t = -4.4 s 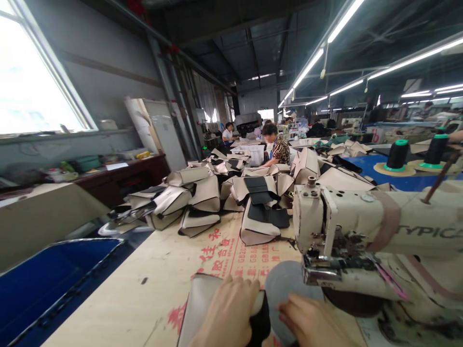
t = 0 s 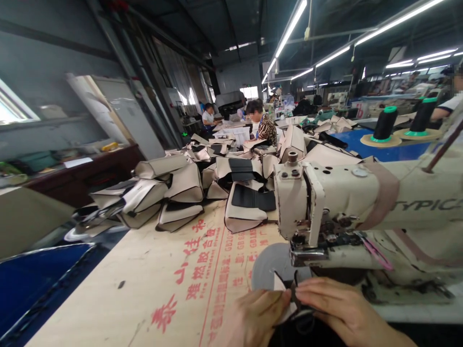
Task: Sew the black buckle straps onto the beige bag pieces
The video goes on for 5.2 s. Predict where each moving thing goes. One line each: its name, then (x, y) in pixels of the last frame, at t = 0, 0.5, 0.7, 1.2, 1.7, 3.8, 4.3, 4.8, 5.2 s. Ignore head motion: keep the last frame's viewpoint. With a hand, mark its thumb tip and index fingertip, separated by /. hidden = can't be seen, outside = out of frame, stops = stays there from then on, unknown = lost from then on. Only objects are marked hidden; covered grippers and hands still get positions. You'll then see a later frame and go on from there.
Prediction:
beige bag with black lining and straps: (295, 316) (303, 308) (304, 308) (301, 306) (305, 311) (252, 299) (254, 287) (248, 284) (246, 285)
right hand: (316, 314)/(299, 300) (314, 300)/(309, 301) (313, 297)/(310, 300) (315, 286)/(296, 278) (305, 283)/(296, 282) (302, 257)/(287, 264) (299, 255)/(288, 259) stops

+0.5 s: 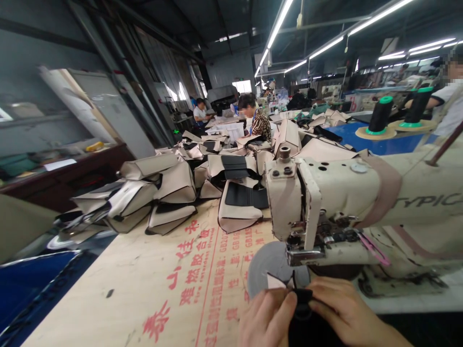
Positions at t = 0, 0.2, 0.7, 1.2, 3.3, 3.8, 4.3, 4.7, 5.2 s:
beige bag with black lining and straps: (300, 316) (301, 316) (298, 314) (302, 319) (246, 308) (248, 294) (242, 291) (239, 293) (241, 297)
right hand: (312, 307)/(307, 308) (311, 304)/(307, 306) (312, 290)/(293, 283) (302, 287)/(292, 286) (298, 260)/(283, 266) (295, 257)/(283, 261) stops

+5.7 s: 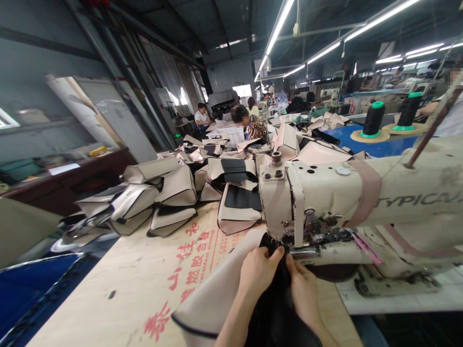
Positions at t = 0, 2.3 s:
beige bag with black lining and straps: (239, 294) (247, 298)
right hand: (287, 256)/(280, 257) (310, 293)/(308, 291)

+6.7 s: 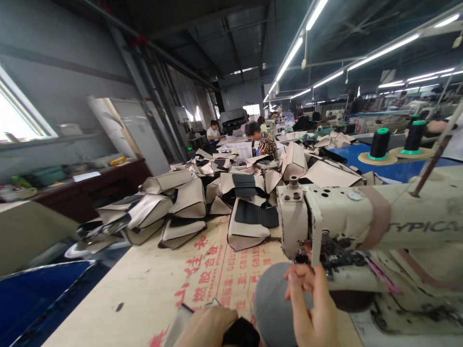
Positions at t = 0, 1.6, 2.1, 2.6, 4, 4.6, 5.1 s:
beige bag with black lining and straps: (213, 330) outside outside outside outside outside outside
right hand: (294, 282)/(301, 258) outside/(240, 324) outside/(264, 311) (273, 344)/(264, 305) (309, 323)/(314, 331) (312, 326)/(316, 339) (311, 326)/(307, 317)

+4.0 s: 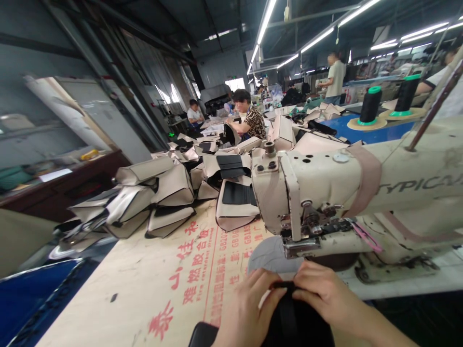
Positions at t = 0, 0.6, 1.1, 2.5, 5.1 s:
beige bag with black lining and straps: (282, 323) (285, 328) (289, 325) outside (237, 283)
left hand: (279, 292)/(281, 292) (271, 317)/(290, 291) (281, 296)/(289, 303) (265, 320)/(283, 295) (275, 245)/(279, 257)
right hand: (292, 297)/(297, 302) (295, 299)/(300, 309) (294, 298)/(291, 290) (293, 290)/(297, 302) (287, 252)/(279, 254)

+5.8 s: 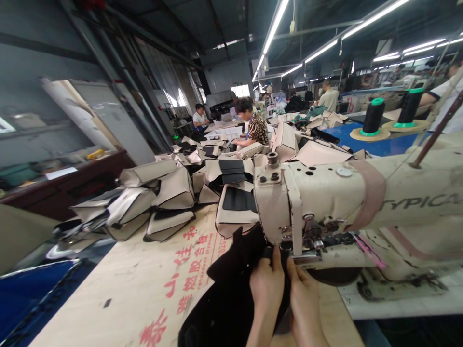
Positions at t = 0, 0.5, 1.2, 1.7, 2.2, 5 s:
beige bag with black lining and straps: (233, 294) (233, 294) (230, 288) (228, 291) (230, 293) (196, 273)
left hand: (275, 251)/(278, 269) (275, 254)/(278, 267) (273, 249)/(275, 263) (275, 249)/(275, 266) (274, 250)/(276, 267) (227, 244)/(224, 253)

